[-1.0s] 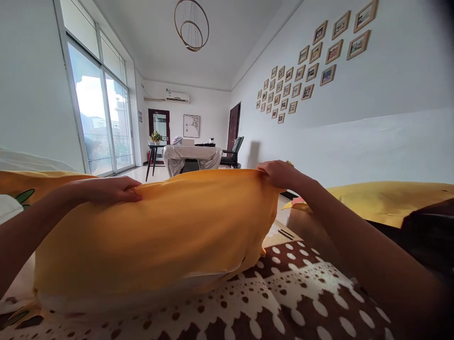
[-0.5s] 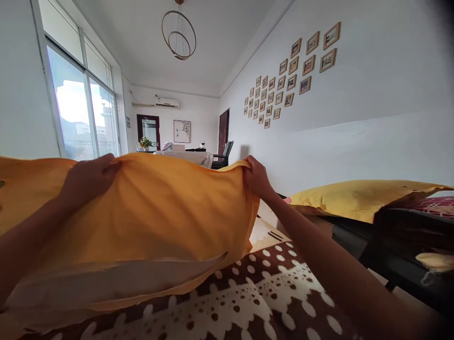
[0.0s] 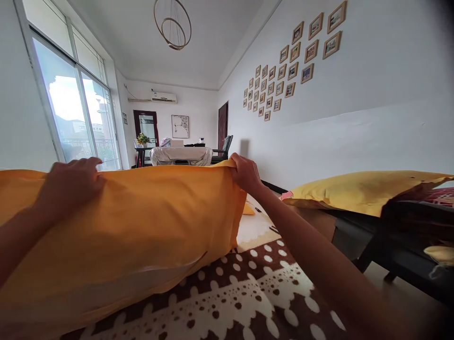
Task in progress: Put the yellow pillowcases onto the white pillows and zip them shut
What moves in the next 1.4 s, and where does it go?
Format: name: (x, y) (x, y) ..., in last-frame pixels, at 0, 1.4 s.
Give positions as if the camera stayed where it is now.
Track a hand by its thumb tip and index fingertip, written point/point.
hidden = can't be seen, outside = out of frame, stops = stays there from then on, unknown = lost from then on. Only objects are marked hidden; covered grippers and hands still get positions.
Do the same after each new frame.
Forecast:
white pillow in yellow pillowcase: (121, 241) (150, 231)
left hand: (111, 178)/(117, 172) (219, 124)/(191, 136)
right hand: (231, 165)/(228, 165) (237, 256)/(243, 264)

